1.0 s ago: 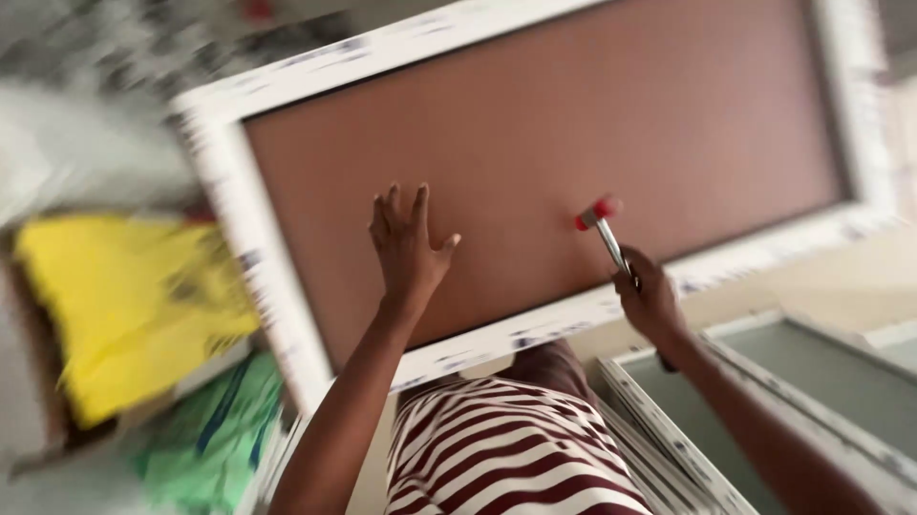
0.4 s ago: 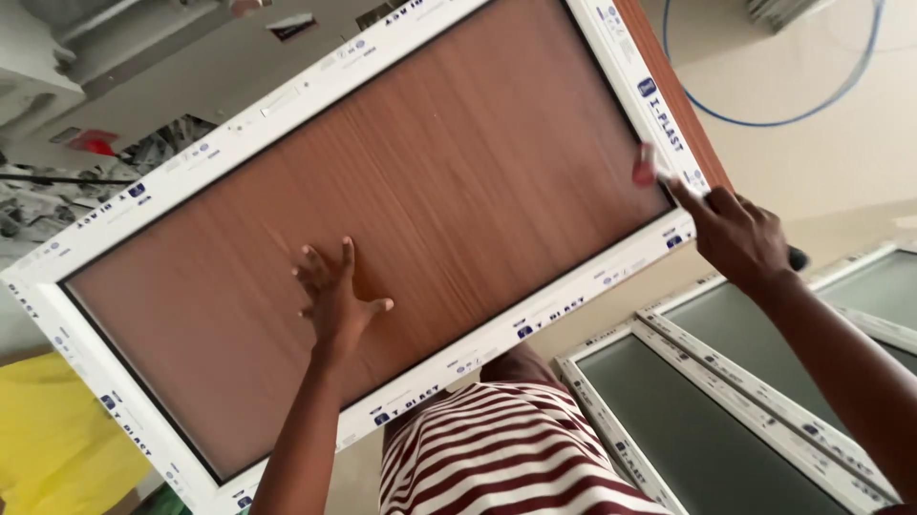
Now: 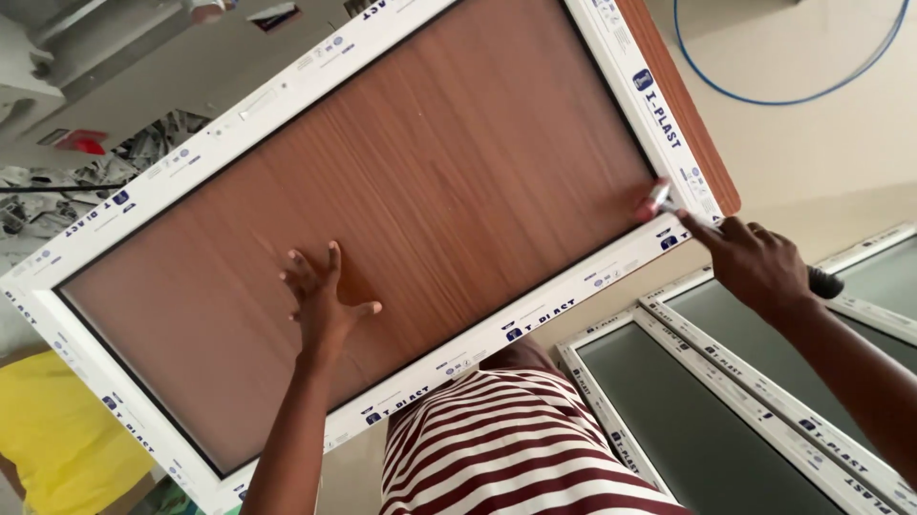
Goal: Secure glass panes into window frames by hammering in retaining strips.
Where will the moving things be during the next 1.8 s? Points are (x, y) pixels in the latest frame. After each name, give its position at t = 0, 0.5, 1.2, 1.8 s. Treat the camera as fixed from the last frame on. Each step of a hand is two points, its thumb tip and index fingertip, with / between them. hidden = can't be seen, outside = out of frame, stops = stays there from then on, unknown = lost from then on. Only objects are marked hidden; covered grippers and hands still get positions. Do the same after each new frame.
red-headed mallet with black grip: (705, 229) (667, 171) (632, 119) (570, 377)
right hand: (718, 247)/(673, 218) (685, 177)/(649, 145) (645, 124)/(611, 87) (565, 379)/(584, 355)

